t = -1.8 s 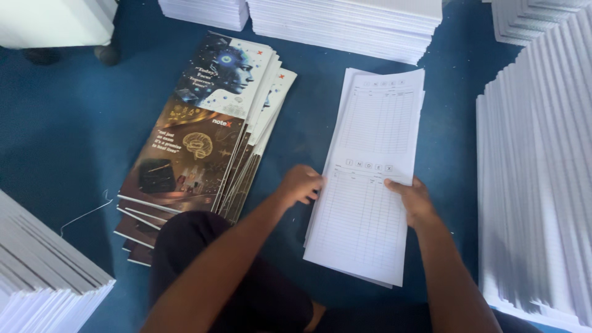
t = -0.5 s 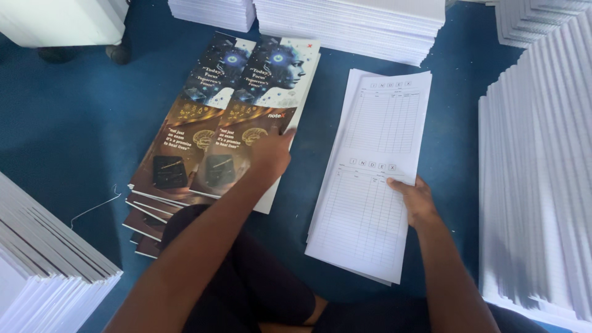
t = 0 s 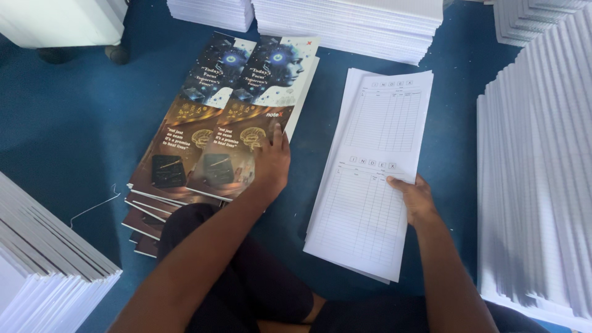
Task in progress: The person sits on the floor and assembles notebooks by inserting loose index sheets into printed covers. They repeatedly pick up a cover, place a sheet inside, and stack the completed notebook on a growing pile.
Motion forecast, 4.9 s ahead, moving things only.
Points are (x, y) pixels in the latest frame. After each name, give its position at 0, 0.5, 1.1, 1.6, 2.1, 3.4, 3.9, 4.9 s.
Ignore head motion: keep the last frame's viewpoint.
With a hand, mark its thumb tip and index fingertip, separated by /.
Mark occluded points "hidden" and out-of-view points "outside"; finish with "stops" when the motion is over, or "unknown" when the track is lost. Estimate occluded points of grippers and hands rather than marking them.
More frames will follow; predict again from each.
printed noteX notebook cover: (253, 116) (280, 117) (314, 131) (328, 144) (349, 153) (361, 152) (360, 148) (361, 145)
paper bundle with index page: (372, 169) (398, 158) (423, 155) (407, 162) (405, 157) hidden hidden hidden
left hand: (279, 164)/(281, 130) (303, 165)/(303, 126) (344, 184)/(336, 145) (365, 193)/(354, 158) (386, 211)/(377, 172) (315, 146)/(324, 145) (312, 143)/(322, 142) (312, 141)/(320, 139)
right hand: (389, 179)/(396, 175) (413, 173)/(422, 165) (438, 170)/(455, 162) (411, 175)/(420, 166) (388, 179)/(390, 169) (388, 173)/(389, 162) stops

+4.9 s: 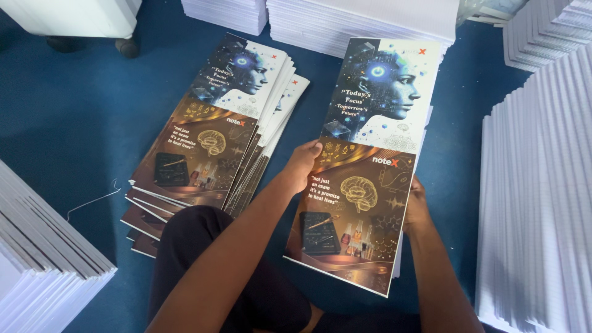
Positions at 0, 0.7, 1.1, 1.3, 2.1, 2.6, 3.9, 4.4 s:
printed noteX notebook cover: (368, 152) (370, 152) (373, 150) (377, 147) (376, 145) (375, 143) (262, 122) (125, 124)
left hand: (319, 143)/(327, 142) (322, 144)/(331, 143) (326, 143)/(334, 146) (332, 141)/(338, 143) (338, 144)/(340, 142) (336, 143)/(340, 136) (218, 111)/(222, 105) (52, 115)/(66, 106)
right hand: (392, 181)/(394, 171) (395, 182)/(397, 173) (397, 183)/(398, 176) (402, 185)/(407, 179) (404, 178)/(399, 173) (406, 181)/(409, 174) (311, 153)/(313, 119) (192, 143)/(184, 103)

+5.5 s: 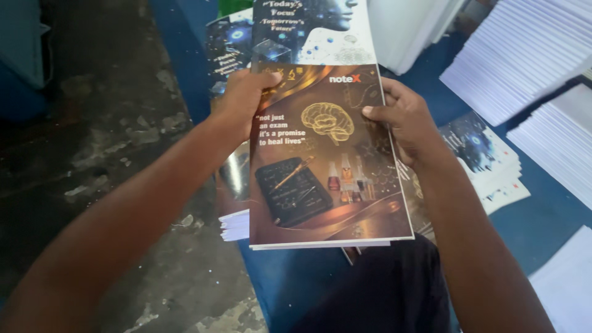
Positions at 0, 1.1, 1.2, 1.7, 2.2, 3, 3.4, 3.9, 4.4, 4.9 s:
printed noteX notebook cover: (319, 88) (262, 92) (262, 92) (264, 94) (263, 98) (260, 98) (257, 103) (262, 100) (269, 98) (262, 99)
left hand: (276, 75)/(281, 75) (230, 89)/(232, 89) (229, 90)/(226, 91) (231, 97)/(225, 99) (231, 100)/(212, 85) (234, 99)/(238, 111) (229, 102)/(234, 113) (237, 99)/(229, 109) (270, 85)/(263, 76) (382, 107)/(380, 104)
right hand: (368, 112)/(365, 85) (296, 124)/(297, 98) (296, 123)/(296, 98) (296, 123)/(295, 98) (299, 124)/(302, 101) (284, 129)/(288, 120) (278, 134)/(287, 121) (282, 129)/(291, 117) (312, 114)/(320, 104) (403, 132)/(399, 128)

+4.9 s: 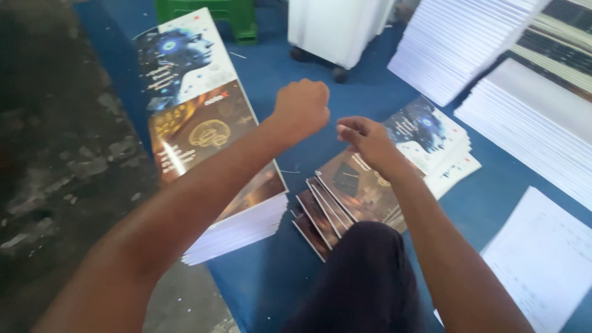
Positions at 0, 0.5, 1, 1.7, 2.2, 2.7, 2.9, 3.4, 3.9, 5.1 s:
folded white index sheet: (536, 264) (536, 264) (536, 264) (536, 264) (536, 264) (562, 297) (565, 298) (566, 298) (564, 296) (573, 294)
left hand: (319, 107)/(317, 104) (422, 154)/(420, 150) (481, 233)/(476, 228) (486, 292)/(483, 284) (458, 325)/(481, 307) (465, 329)/(487, 308) (466, 329)/(488, 308) (467, 328)/(488, 307) (465, 326)/(485, 305) outside/(513, 332)
right hand: (342, 129)/(339, 124) (435, 172)/(429, 163) (491, 258)/(486, 245) (527, 331)/(530, 332) outside outside outside outside outside (549, 325)/outside

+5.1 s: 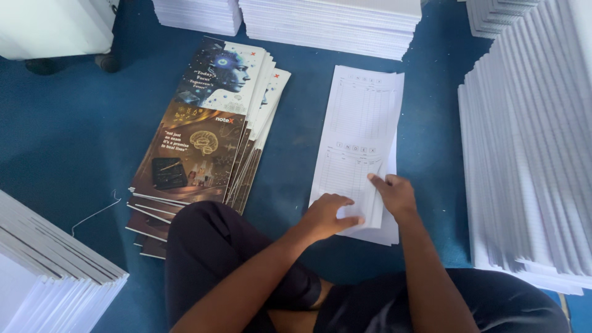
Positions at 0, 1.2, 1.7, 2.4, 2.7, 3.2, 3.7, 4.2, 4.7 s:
left hand: (360, 221)/(351, 204) (345, 199)/(345, 202) (336, 188)/(340, 196) (296, 168)/(301, 177) (287, 170)/(289, 174) (282, 183)/(282, 188) (275, 193)/(270, 193) (277, 191)/(273, 191) (284, 185)/(274, 180)
right hand: (372, 177)/(382, 193) (371, 172)/(375, 179) (377, 181)/(374, 185) (403, 183)/(407, 184) (412, 184)/(415, 185) (421, 185)/(424, 182) (420, 186)/(423, 185) (419, 187)/(423, 186) (420, 184)/(435, 183)

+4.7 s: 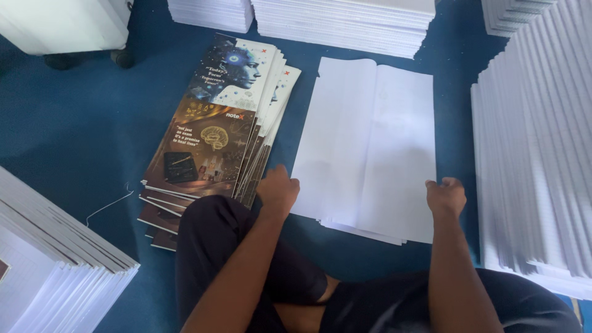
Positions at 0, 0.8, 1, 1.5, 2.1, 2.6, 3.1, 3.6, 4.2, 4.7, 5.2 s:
folded bundle of ruled pages: hidden outside outside outside outside outside outside outside outside outside (473, 121)
left hand: (292, 181)/(283, 175) (342, 163)/(342, 160) (393, 163)/(395, 164) outside outside outside outside outside/(574, 150) (582, 160)/(562, 162) (337, 150)/(324, 157) (309, 180)/(283, 170)
right hand: (428, 182)/(444, 182) (552, 125)/(560, 119) outside outside outside outside outside outside outside outside (462, 145)/(468, 133)

